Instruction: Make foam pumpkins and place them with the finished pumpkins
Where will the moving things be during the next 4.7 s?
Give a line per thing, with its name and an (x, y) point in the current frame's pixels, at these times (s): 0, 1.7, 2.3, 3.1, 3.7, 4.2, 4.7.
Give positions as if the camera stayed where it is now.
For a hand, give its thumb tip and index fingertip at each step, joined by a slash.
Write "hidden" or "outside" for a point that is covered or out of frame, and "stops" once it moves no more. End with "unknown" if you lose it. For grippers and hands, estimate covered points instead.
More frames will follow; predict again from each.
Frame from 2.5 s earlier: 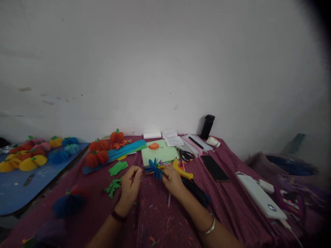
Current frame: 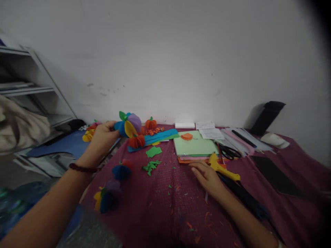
blue, purple and yellow foam pumpkin: (128, 125) (120, 153) stops
left hand: (129, 130)/(127, 130) (112, 157)/(106, 152) (115, 157)/(109, 152) (108, 160)/(106, 158) (108, 165)/(108, 165) (111, 171)/(112, 167) (113, 167)/(111, 169)

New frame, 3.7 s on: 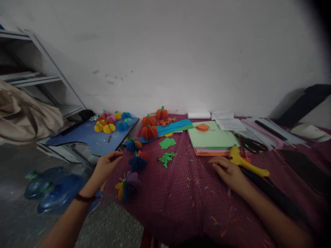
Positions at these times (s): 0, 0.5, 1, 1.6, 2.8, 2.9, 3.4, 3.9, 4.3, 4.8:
blue and red foam pumpkin: (138, 161) (138, 161) (137, 160) (133, 157) stops
green foam sheet piece: (168, 143) (168, 143) (168, 143) (168, 143) (168, 143) (168, 143) (168, 140) (185, 149) (206, 160) (206, 161)
left hand: (125, 157)/(124, 156) (129, 163)/(129, 158) (129, 158)/(128, 161) (125, 158)/(125, 157) unknown
right hand: (214, 164)/(209, 165) (212, 166)/(207, 167) (215, 165)/(208, 166) (214, 165)/(208, 165) (210, 166)/(204, 166) (210, 167)/(204, 167) (209, 168)/(203, 168) (215, 163)/(209, 158) (213, 166)/(207, 157) (214, 165)/(209, 153)

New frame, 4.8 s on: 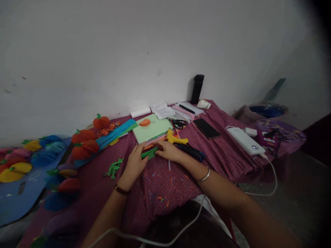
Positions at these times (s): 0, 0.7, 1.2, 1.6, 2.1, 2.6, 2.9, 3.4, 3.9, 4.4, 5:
left hand: (147, 156)/(147, 142) (147, 149)/(146, 152) (152, 157)/(152, 152) (156, 162)/(157, 155) (154, 156)/(155, 156) (149, 153)/(150, 152) (149, 154)/(151, 155) (150, 157)/(147, 142) (151, 153)/(152, 153) (158, 159)/(157, 149) (149, 150)/(154, 152)
right hand: (156, 153)/(151, 145) (155, 147)/(157, 149) (156, 146)/(158, 147) (155, 147)/(156, 148) (155, 148)/(154, 149) (157, 149)/(157, 150) (158, 151)/(156, 150) (157, 154)/(155, 155) (156, 152)/(156, 153) (151, 163)/(151, 165) (151, 163)/(155, 167)

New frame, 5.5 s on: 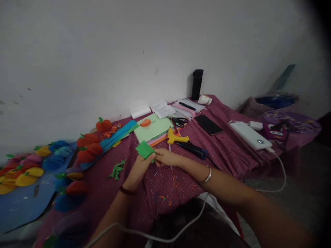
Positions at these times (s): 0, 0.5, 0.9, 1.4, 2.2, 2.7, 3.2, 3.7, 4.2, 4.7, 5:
green foam sheet piece: (145, 149) (142, 152) (146, 151) (150, 151) (150, 153) (145, 149) (153, 150) (153, 154) (151, 152) (154, 156) (152, 155)
left hand: (156, 154)/(157, 154) (149, 150)/(148, 142) (152, 159)/(153, 148) (151, 162)/(149, 148) (155, 157)/(146, 144) (142, 151)/(155, 152) (156, 155)/(163, 158) (157, 156)/(161, 163) (158, 156)/(159, 162) (160, 159)/(162, 167) (160, 161)/(159, 167)
right hand: (153, 157)/(154, 161) (154, 155)/(153, 156) (149, 167)/(143, 163) (149, 164)/(150, 164) (159, 143)/(159, 142) (156, 141)/(155, 142) (157, 137)/(160, 143) (156, 148)/(159, 152) (156, 149)/(152, 145) (154, 158)/(152, 153) (153, 157)/(147, 150)

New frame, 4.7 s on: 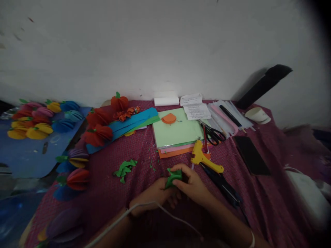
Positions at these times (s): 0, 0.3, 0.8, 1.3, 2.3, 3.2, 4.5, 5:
green foam sheet piece: (173, 178) (172, 178) (171, 175) (174, 174) (170, 182) (180, 179) (178, 185) (177, 186)
left hand: (181, 188)/(180, 197) (181, 192)/(176, 196) (181, 201)/(180, 190) (177, 183)/(178, 174) (176, 183)/(179, 186) (121, 187)/(122, 170) (125, 174)/(137, 160) (126, 172)/(131, 172)
right hand: (173, 181)/(171, 172) (173, 183)/(169, 171) (178, 177)/(175, 178) (183, 167)/(182, 169) (175, 177)/(173, 162) (180, 167)/(175, 171) (175, 175)/(169, 179) (174, 176)/(170, 182)

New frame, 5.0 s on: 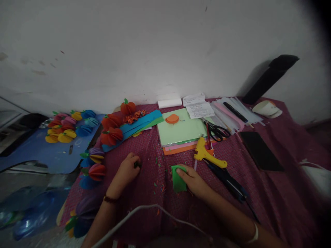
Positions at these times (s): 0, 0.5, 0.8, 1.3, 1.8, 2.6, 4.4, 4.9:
bunch of green foam leaves: (137, 164) (134, 141) (137, 144) stops
bunch of green foam leaves: (132, 166) (132, 166) (132, 166) (133, 167) (135, 167) (138, 146) (127, 141) (114, 148)
left hand: (135, 167)/(139, 167) (134, 145)/(136, 144) (137, 142)/(137, 136) (131, 174)/(138, 157) (130, 171)/(134, 170) (134, 150)/(133, 146) (126, 144)/(127, 141) (123, 146)/(120, 143)
right hand: (176, 169)/(173, 175) (176, 170)/(172, 175) (175, 170)/(173, 176) (175, 171)/(173, 177) (174, 172)/(174, 178) (174, 173)/(178, 179) (220, 115)/(228, 117) (217, 115)/(220, 117)

